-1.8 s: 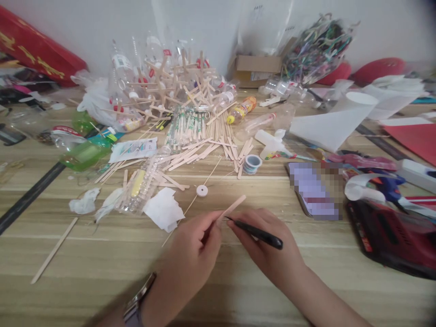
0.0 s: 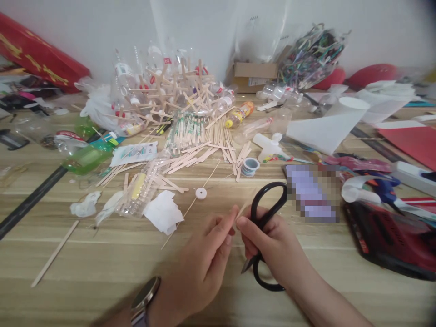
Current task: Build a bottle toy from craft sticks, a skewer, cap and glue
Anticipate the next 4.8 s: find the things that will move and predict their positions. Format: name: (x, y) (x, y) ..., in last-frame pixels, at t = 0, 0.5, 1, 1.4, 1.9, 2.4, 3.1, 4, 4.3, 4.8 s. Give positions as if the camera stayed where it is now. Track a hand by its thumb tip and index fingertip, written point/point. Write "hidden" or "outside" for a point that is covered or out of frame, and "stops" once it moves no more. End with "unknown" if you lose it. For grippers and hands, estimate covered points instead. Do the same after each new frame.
flat wooden craft stick: (235, 221) (222, 235) (217, 215) (221, 218) (221, 220) (224, 221) (232, 226) (219, 237) (213, 219) (217, 219)
black-handled scissors: (260, 238) (257, 259) (258, 248) (246, 247) (248, 247) (252, 234) (258, 238) (253, 244) (257, 230) (241, 241)
left hand: (229, 239)/(241, 210) (230, 226)/(232, 245) (213, 216)/(221, 214) (219, 221)/(228, 224) (219, 223)/(223, 235) (218, 230)/(225, 233) (227, 240)/(236, 224) (230, 237)/(235, 223) (216, 219)/(223, 210) (219, 220)/(221, 226)
right hand: (234, 217)/(240, 233) (232, 238)/(231, 240) (234, 224)/(232, 229) (233, 223)/(228, 227) (234, 224)/(228, 228) (229, 223)/(233, 234) (232, 218)/(238, 235) (226, 234)/(237, 244) (232, 220)/(234, 230) (231, 222)/(225, 227)

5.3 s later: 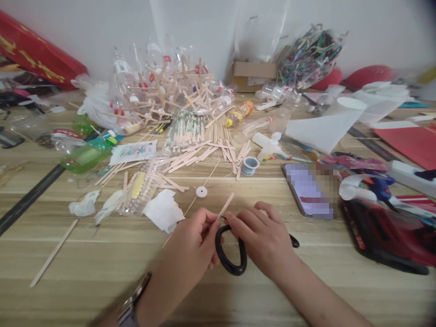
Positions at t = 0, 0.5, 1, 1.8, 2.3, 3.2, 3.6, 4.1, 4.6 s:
flat wooden craft stick: (219, 216) (224, 222) (227, 218) (221, 215) (221, 216) (208, 203) (199, 194) (228, 217) (233, 207)
black-handled scissors: (243, 238) (251, 234) (258, 226) (248, 243) (246, 243) (257, 245) (249, 206) (256, 210) (256, 210)
left hand: (222, 221)/(223, 228) (220, 231)/(224, 237) (223, 216)/(224, 231) (218, 220)/(222, 224) (218, 222)/(221, 227) (205, 211)/(213, 204) (197, 195)/(192, 210) (180, 192)/(193, 192) (189, 203)/(190, 208)
right hand: (237, 220)/(225, 218) (227, 223)/(233, 238) (232, 221)/(237, 231) (240, 219)/(230, 216) (238, 220)/(227, 217) (230, 212)/(234, 224) (241, 200)/(242, 196) (228, 223)/(224, 234) (232, 214)/(223, 213)

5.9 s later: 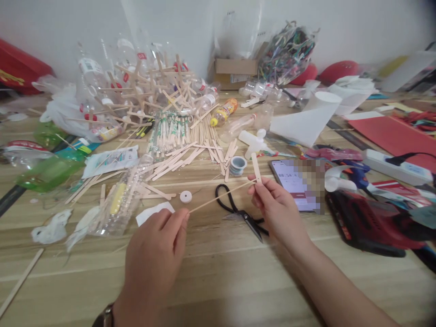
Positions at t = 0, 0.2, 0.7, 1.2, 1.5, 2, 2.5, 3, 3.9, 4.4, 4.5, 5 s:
flat wooden craft stick: (259, 180) (259, 180) (259, 179) (257, 178) (228, 209) (232, 212) (233, 199) (208, 223) (203, 221) (204, 226) stops
black-handled scissors: (245, 216) (245, 216) (245, 216) (245, 216) (245, 216) (245, 216) (245, 216) (245, 216) (240, 212) (230, 217) stops
thin bamboo skewer: (189, 213) (189, 213) (190, 215) (189, 215) (149, 247) (161, 248) (149, 248) stops
left hand: (185, 217)/(186, 217) (185, 216)/(185, 218) (186, 219)/(187, 222) (186, 218)/(188, 219) (184, 228)/(197, 221) (190, 235)/(204, 227) (192, 219)/(196, 214) (208, 223)/(214, 230) (205, 222)/(208, 231) (205, 226)/(207, 237) stops
right hand: (254, 179)/(248, 181) (255, 178)/(248, 181) (259, 176)/(250, 176) (256, 178)/(248, 176) (229, 210)/(219, 204) (230, 218)/(217, 213) (234, 202)/(228, 194) (216, 231)/(209, 212) (231, 221)/(233, 229) (223, 223)/(220, 216) (223, 223)/(221, 217) (222, 223)/(223, 221)

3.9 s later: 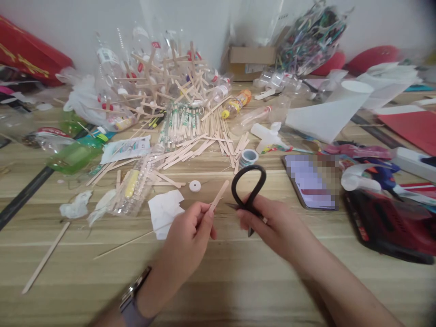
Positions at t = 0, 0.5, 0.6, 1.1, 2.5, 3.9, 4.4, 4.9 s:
black-handled scissors: (249, 202) (238, 207) (238, 208) (236, 209) (238, 219) (237, 234) (236, 236) (242, 217)
left hand: (214, 210)/(216, 219) (213, 213)/(215, 224) (213, 214)/(215, 225) (212, 214)/(214, 224) (212, 221)/(218, 214) stops
right hand: (239, 210)/(241, 218) (232, 212)/(228, 206) (231, 212)/(229, 207) (230, 212)/(231, 211) (232, 216)/(227, 222) (231, 216)/(225, 222) (233, 217)/(225, 221) (231, 216)/(227, 227)

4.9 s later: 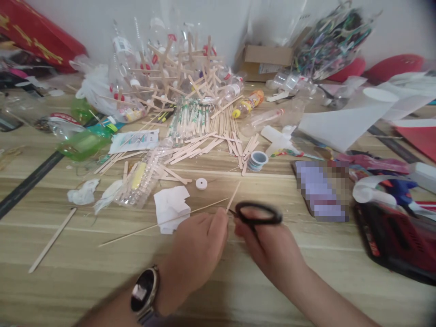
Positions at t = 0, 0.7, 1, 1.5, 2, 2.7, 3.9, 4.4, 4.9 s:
flat wooden craft stick: (228, 210) (227, 209) (212, 203) (224, 209) (227, 212) (226, 212) (235, 215) (232, 213) (232, 211)
black-handled scissors: (253, 220) (249, 231) (266, 220) (258, 218) (255, 220) (274, 225) (263, 244) (260, 227) (261, 236)
left hand: (225, 220)/(229, 219) (227, 217)/(235, 217) (213, 206)/(215, 214) (221, 212)/(224, 222) (222, 219)/(227, 225) (226, 210)/(227, 219) (230, 232)/(237, 225) (227, 226)/(235, 222) (228, 224)/(235, 218)
right hand: (241, 218)/(236, 229) (252, 222)/(236, 207) (249, 214)/(242, 227) (246, 218)/(238, 225) (242, 219)/(237, 229) (251, 217)/(243, 223) (241, 222)/(248, 256) (243, 222)/(244, 248) (259, 218)/(241, 215)

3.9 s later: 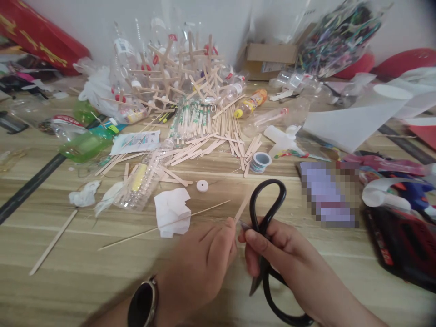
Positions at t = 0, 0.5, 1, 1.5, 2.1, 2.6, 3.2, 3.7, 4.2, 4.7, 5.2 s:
flat wooden craft stick: (236, 221) (232, 218) (232, 216) (225, 214) (232, 217) (234, 222) (237, 217) (242, 217) (235, 219) (229, 217) (234, 221)
black-handled scissors: (266, 253) (262, 234) (263, 244) (279, 233) (266, 228) (261, 257) (275, 230) (270, 245) (273, 243) (271, 218) (262, 226)
left hand: (230, 239)/(237, 231) (227, 232)/(235, 228) (228, 230)/(236, 223) (223, 219)/(229, 214) (228, 228)/(230, 233) (232, 235)/(236, 238) (236, 230)/(239, 224) (238, 230)/(243, 220) (227, 226)/(232, 228) (229, 219)/(233, 217) (235, 224)/(240, 226)
right hand: (242, 228)/(249, 265) (243, 228)/(245, 256) (261, 224)/(242, 220) (255, 230)/(246, 243) (253, 226)/(246, 236) (238, 230)/(245, 267) (255, 224)/(247, 237) (248, 224)/(251, 251) (247, 223)/(256, 245) (255, 219)/(255, 237) (250, 219)/(249, 229)

